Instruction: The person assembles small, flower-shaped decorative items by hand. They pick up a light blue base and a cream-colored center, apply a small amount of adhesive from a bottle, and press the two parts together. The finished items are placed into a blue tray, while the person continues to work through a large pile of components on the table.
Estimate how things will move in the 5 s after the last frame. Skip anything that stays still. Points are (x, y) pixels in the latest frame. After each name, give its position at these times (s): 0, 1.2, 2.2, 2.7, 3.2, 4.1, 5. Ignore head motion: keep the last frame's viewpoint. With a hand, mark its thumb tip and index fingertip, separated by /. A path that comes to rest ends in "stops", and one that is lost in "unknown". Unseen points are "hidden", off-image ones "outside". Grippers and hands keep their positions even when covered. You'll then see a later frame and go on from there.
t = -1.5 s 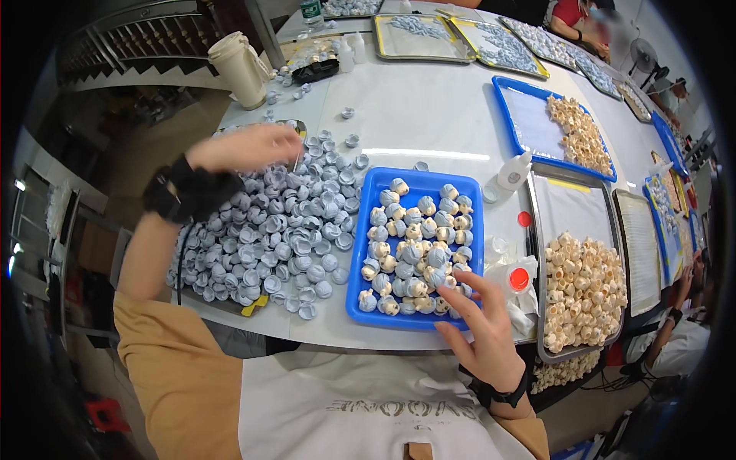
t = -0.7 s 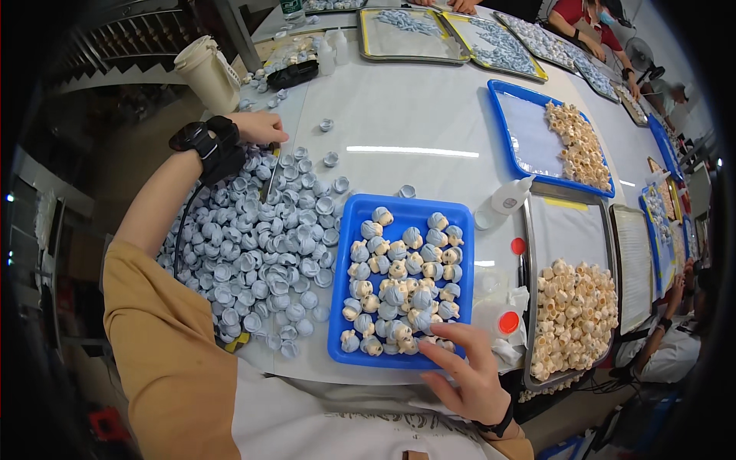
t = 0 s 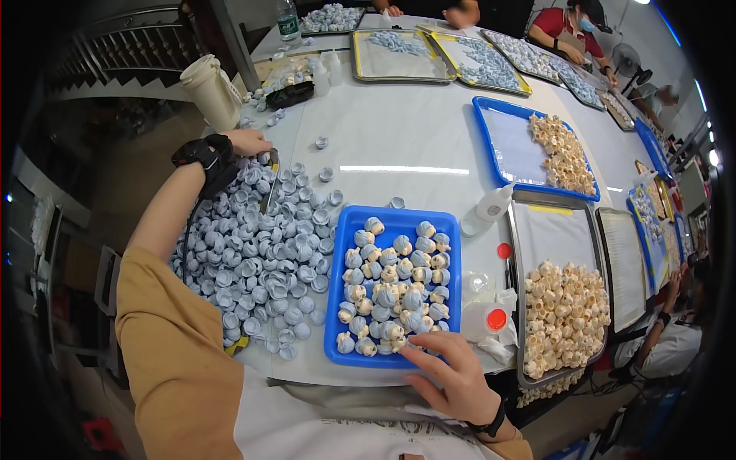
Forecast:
heap of light blue shells: (251, 253) (238, 258) (241, 251) (239, 254) (245, 249) (232, 252) (232, 252)
left hand: (270, 144)/(259, 149) (251, 163)/(250, 153) (290, 241)/(294, 202) (211, 218)/(210, 188) (248, 244)/(242, 218) (145, 313)/(150, 311) (146, 286)/(155, 286)

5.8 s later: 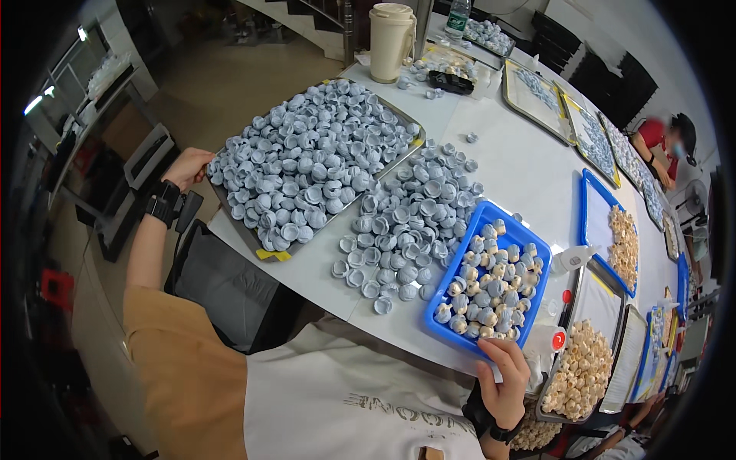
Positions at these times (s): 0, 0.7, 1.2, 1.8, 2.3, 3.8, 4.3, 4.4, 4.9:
metal tray with yellow tape: (308, 161) (312, 152) (317, 146) stops
heap of light blue shells: (308, 161) (312, 151) (317, 146) (319, 146) (321, 146) (329, 145) (335, 141) (335, 143) (331, 156)
left hand: (213, 155)/(214, 164) (220, 137)/(216, 155) (227, 130)/(222, 145) (250, 96)/(249, 100) (303, 93)/(287, 89) (341, 105)/(327, 107) (387, 179)/(389, 158) (397, 186)/(403, 160) (238, 119)/(234, 114)

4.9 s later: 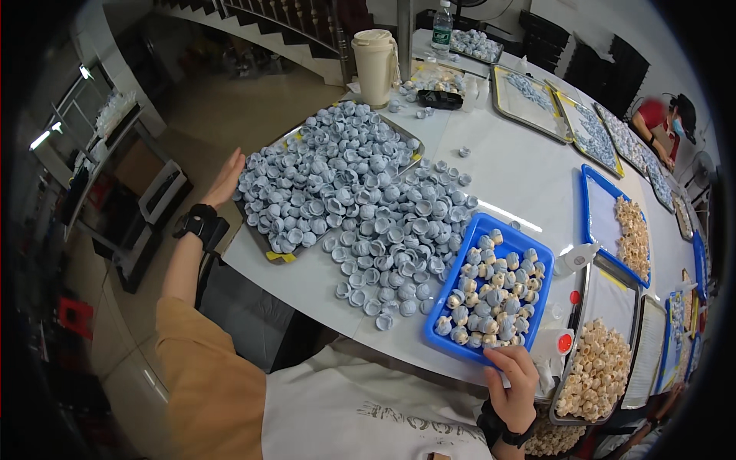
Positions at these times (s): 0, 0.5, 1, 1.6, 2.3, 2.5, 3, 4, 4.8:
heap of light blue shells: (333, 184) (336, 190) (342, 192) (346, 194) (345, 194) (346, 196) stops
left hand: (242, 156)/(239, 150) (265, 156)/(270, 152) (275, 161)/(282, 149) (284, 170)/(282, 156) (279, 173)/(279, 158) (271, 171)/(273, 158) (276, 159)/(280, 146) (426, 224)/(421, 191) (284, 255)/(252, 195)
right hand: (487, 370)/(489, 355) (485, 369)/(485, 355) (479, 372)/(481, 353) stops

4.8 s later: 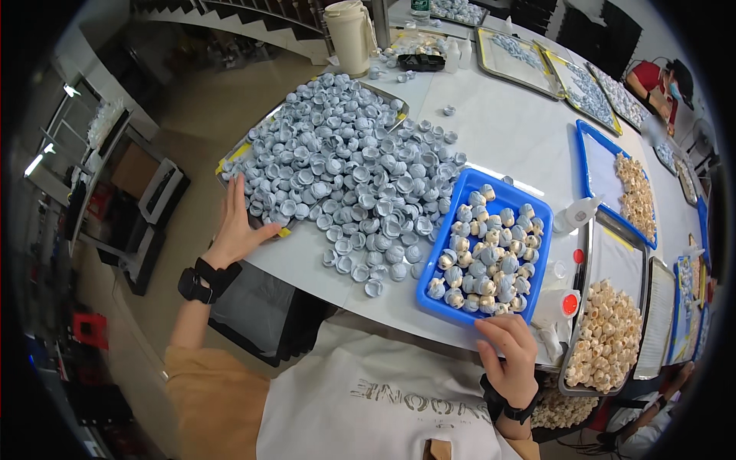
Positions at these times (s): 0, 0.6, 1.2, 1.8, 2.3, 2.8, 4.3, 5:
left hand: (276, 230)/(240, 174) (287, 219)/(267, 165) (289, 217)/(273, 174) (283, 209)/(272, 177) (284, 208)/(275, 176) (285, 204)/(276, 173) (299, 230)/(284, 188) (259, 142)/(266, 130)
right hand: (481, 344)/(481, 326) (477, 342)/(477, 325) (475, 343)/(475, 325) (474, 343)/(473, 324) (474, 343)/(473, 324) (281, 338)/(265, 310) (234, 263)/(222, 244) (238, 241)/(232, 206)

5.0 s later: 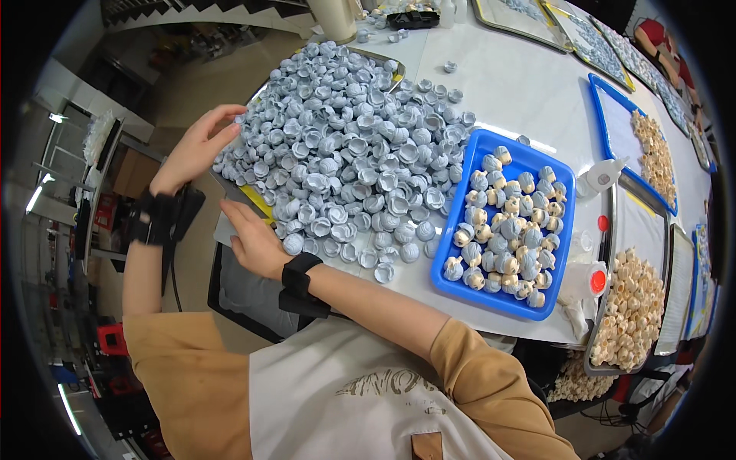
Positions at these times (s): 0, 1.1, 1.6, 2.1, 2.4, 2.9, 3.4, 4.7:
metal tray with yellow tape: (301, 129) (301, 129) (301, 129) (301, 129) (299, 126) (298, 120) (283, 118) (283, 115)
heap of light blue shells: (339, 149) (344, 148) (332, 147) (323, 149) stops
left hand: (242, 129)/(250, 114) (310, 157)/(293, 133) (331, 184)/(331, 151) (210, 161)/(206, 166) (211, 155)/(221, 155) (203, 144)/(212, 143) (199, 146)/(207, 147) (204, 145)/(209, 139)
right hand: (239, 236)/(226, 200) (235, 238)/(222, 217) (238, 245)/(222, 227) (241, 236)/(230, 195) (244, 235)/(230, 214) (249, 222)/(236, 207) (247, 225)/(234, 214) (247, 244)/(240, 239)

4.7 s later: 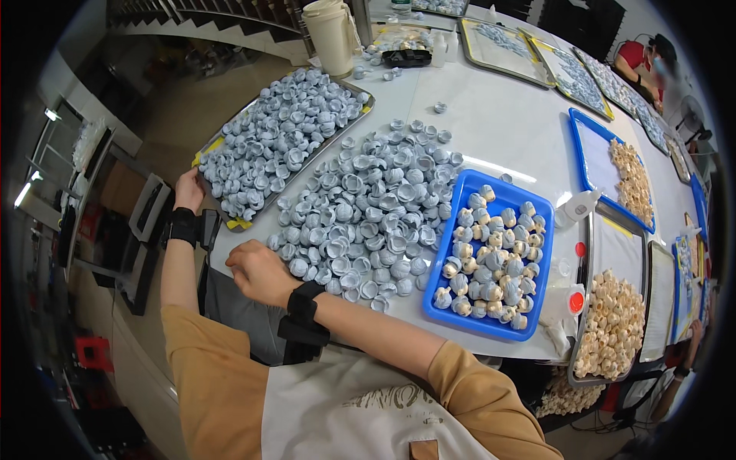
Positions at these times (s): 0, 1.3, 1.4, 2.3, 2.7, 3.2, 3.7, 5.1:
heap of light blue shells: (339, 201) (339, 201) (339, 201) (334, 188) (331, 190) (332, 189) (341, 184) (341, 187)
left hand: (195, 166)/(200, 160) (275, 72)/(260, 63) (282, 74)/(264, 65) (314, 95)/(299, 78) (311, 96)/(298, 79) (301, 97)/(301, 87) (330, 121)/(336, 116) (302, 106)/(298, 110)
right hand: (239, 272)/(232, 266) (234, 278)/(230, 273) (232, 281)/(228, 276) (243, 244)/(226, 244) (239, 247)/(220, 247) (236, 247)/(218, 251) (228, 281)/(229, 275) (233, 279)/(228, 276)

